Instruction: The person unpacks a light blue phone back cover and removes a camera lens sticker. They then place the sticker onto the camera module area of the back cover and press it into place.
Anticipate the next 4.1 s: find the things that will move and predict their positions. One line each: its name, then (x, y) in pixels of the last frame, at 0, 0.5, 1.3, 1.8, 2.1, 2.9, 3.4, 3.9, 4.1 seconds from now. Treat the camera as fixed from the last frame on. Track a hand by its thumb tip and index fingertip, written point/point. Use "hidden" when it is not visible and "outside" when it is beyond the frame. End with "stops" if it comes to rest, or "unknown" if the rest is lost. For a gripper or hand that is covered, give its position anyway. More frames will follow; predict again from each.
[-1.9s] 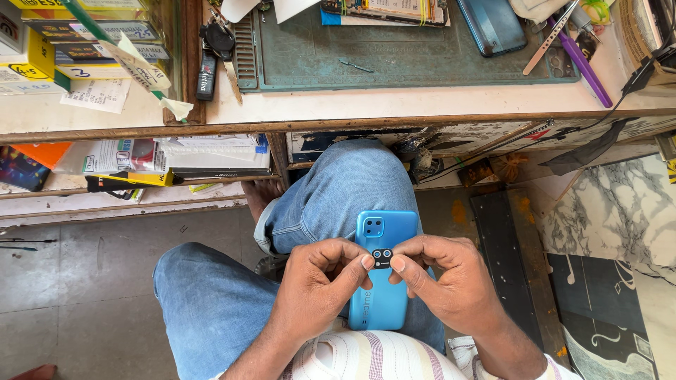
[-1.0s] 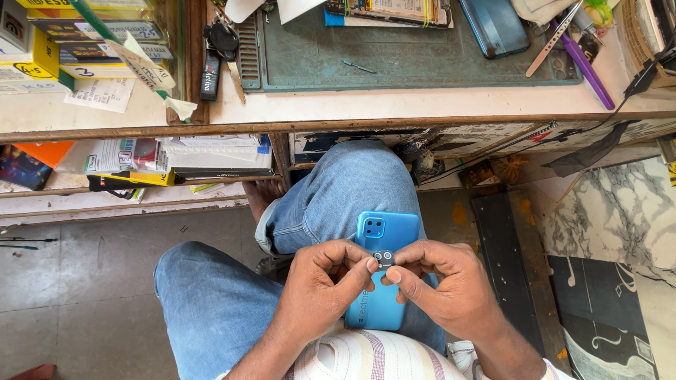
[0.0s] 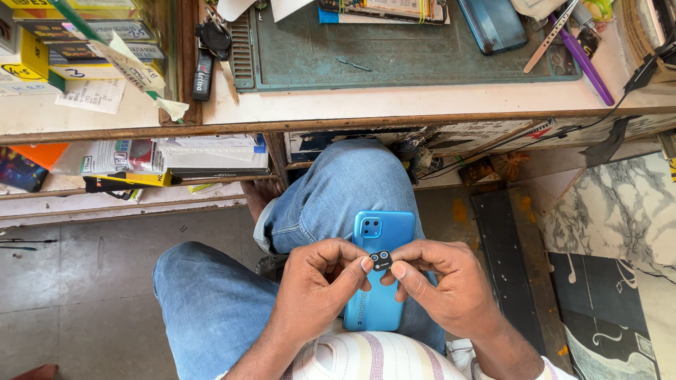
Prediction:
black camera lens sticker: (381, 261) (383, 261) (374, 259) (372, 262) (372, 262) (374, 260) (372, 232) stops
left hand: (367, 263)/(370, 267) (368, 261)/(371, 269) (368, 260)/(373, 247) (365, 274)/(369, 248) (371, 279)/(368, 251) (364, 268)/(359, 250) (344, 235)/(343, 213) (361, 240)/(359, 224) (361, 240)/(358, 228)
right hand: (396, 269)/(385, 265) (403, 268)/(387, 257) (377, 276)/(383, 262) (379, 279)/(381, 265) (378, 282)/(382, 267) (380, 277)/(381, 248) (378, 250)/(380, 223) (377, 247)/(379, 217) (377, 248)/(377, 216)

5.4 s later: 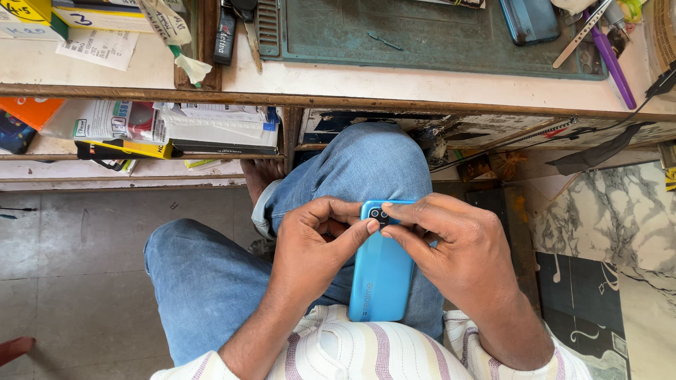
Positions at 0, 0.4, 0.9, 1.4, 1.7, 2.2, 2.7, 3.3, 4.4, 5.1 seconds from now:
light blue phone back cover: (383, 262) (383, 262) (383, 262) (382, 262) (383, 262) (383, 262) (384, 264) (395, 273) (393, 266) (383, 282)
black camera lens sticker: (379, 216) (378, 216) (378, 218) (378, 218) (377, 218) (377, 217) (379, 221) (397, 233) hidden hidden
left hand: (371, 224)/(366, 213) (372, 223)/(365, 214) (371, 222)/(362, 217) (372, 222)/(365, 217) (372, 222)/(363, 217) (370, 222)/(363, 217) (367, 228)/(369, 218) (393, 253)/(386, 230) (382, 363)/(392, 351) (397, 343)/(392, 320)
right hand: (388, 234)/(391, 208) (384, 231)/(393, 208) (387, 232)/(396, 212) (386, 233)/(390, 208) (388, 233)/(390, 204) (387, 235)/(389, 204) (386, 241)/(392, 205) (408, 235)/(417, 207) (415, 370)/(426, 378) (422, 364)/(451, 354)

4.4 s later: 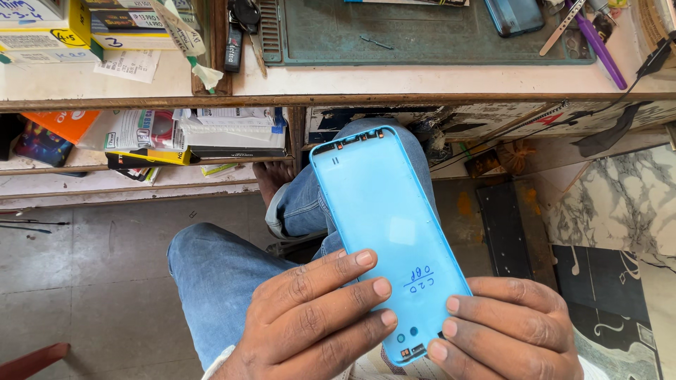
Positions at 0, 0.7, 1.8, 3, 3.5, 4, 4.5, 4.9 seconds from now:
light blue phone back cover: (391, 241) (382, 255) (366, 224) (394, 248) (394, 247) (394, 247) (394, 250) (404, 247)
black camera lens sticker: hidden hidden hidden (422, 216) (399, 225) (377, 228) (408, 223) (406, 222)
left hand: (384, 329)/(392, 315) (399, 313)/(393, 291) (392, 266)/(403, 234) (384, 233)/(368, 222) (378, 235)/(371, 211) (373, 240)/(373, 214) (373, 240)/(363, 227) (377, 240)/(364, 225)
right hand: (419, 340)/(427, 343) (424, 332)/(448, 319) (424, 241)/(419, 216) (428, 226)/(426, 196) (404, 238)/(411, 225) (381, 235)/(387, 225) (407, 232)/(416, 223) (407, 231)/(412, 220)

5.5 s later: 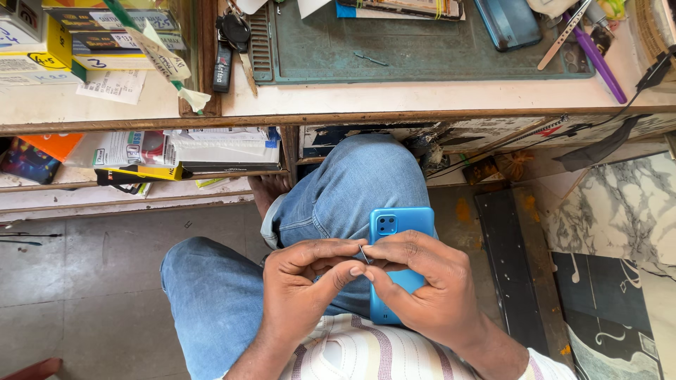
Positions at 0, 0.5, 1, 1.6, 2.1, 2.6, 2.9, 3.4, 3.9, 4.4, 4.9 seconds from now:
left hand: (357, 268)/(355, 246) (361, 270)/(355, 248) (363, 272)/(358, 253) (365, 272)/(359, 255) (366, 273)/(361, 253) (366, 274)/(362, 254) (368, 277)/(362, 256) (369, 277)/(363, 258) (369, 278)/(363, 257) (370, 279)/(364, 259) (356, 275)/(360, 255)
right hand: (370, 273)/(369, 249) (378, 268)/(371, 259) (377, 270)/(373, 267) (381, 270)/(374, 266) (381, 270)/(374, 266) (381, 272)/(374, 270) (381, 273)/(377, 270) (384, 273)/(376, 270) (383, 274)/(376, 271) (382, 274)/(376, 273) (379, 269)/(400, 248)

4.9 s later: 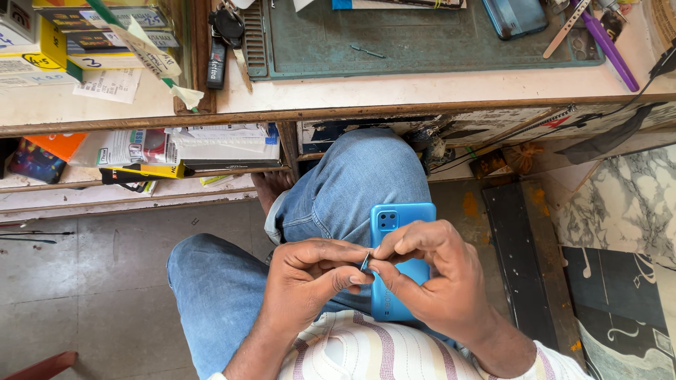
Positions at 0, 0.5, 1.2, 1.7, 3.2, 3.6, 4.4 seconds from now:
black camera lens sticker: (365, 262) (370, 263) (376, 260) (372, 262) (372, 259) (396, 255) (391, 254)
left hand: (357, 272)/(362, 251) (364, 273)/(366, 256) (370, 271)/(371, 251) (367, 275)/(369, 255) (368, 274)/(368, 256) (391, 267)/(391, 252) (384, 267)/(385, 254)
right hand: (379, 266)/(401, 244) (383, 266)/(404, 248) (390, 262)/(408, 244) (384, 269)/(403, 252) (381, 263)/(396, 246) (406, 258)/(423, 243) (401, 260)/(417, 246)

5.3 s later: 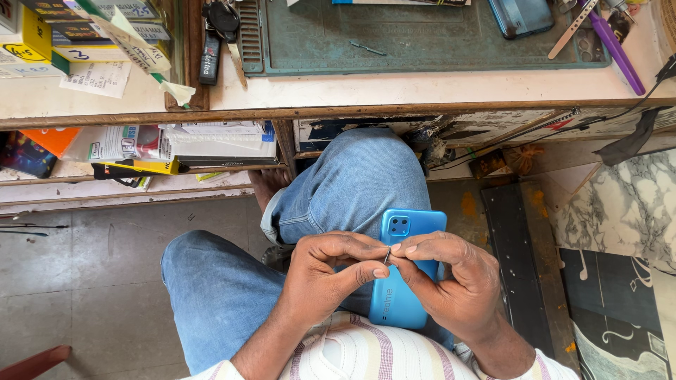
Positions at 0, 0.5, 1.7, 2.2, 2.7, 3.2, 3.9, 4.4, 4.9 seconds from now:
black camera lens sticker: (388, 256) (385, 255) (383, 254) (384, 254) (377, 251) (358, 247) stops
bunch of keys on a metal chain: hidden hidden hidden hidden hidden hidden hidden (501, 196) (492, 209)
left hand: (382, 271)/(381, 257) (380, 269)/(380, 257) (378, 269)/(378, 252) (379, 270)/(379, 254) (373, 266)/(373, 242) (355, 259)/(359, 231) (353, 258)/(358, 231) stops
right hand: (396, 264)/(412, 250) (393, 262)/(407, 250) (393, 260)/(410, 248) (392, 261)/(407, 249) (466, 234)/(482, 229) (445, 156)/(446, 151) (421, 318)/(429, 319) (510, 206)/(505, 185) (495, 216)/(505, 205)

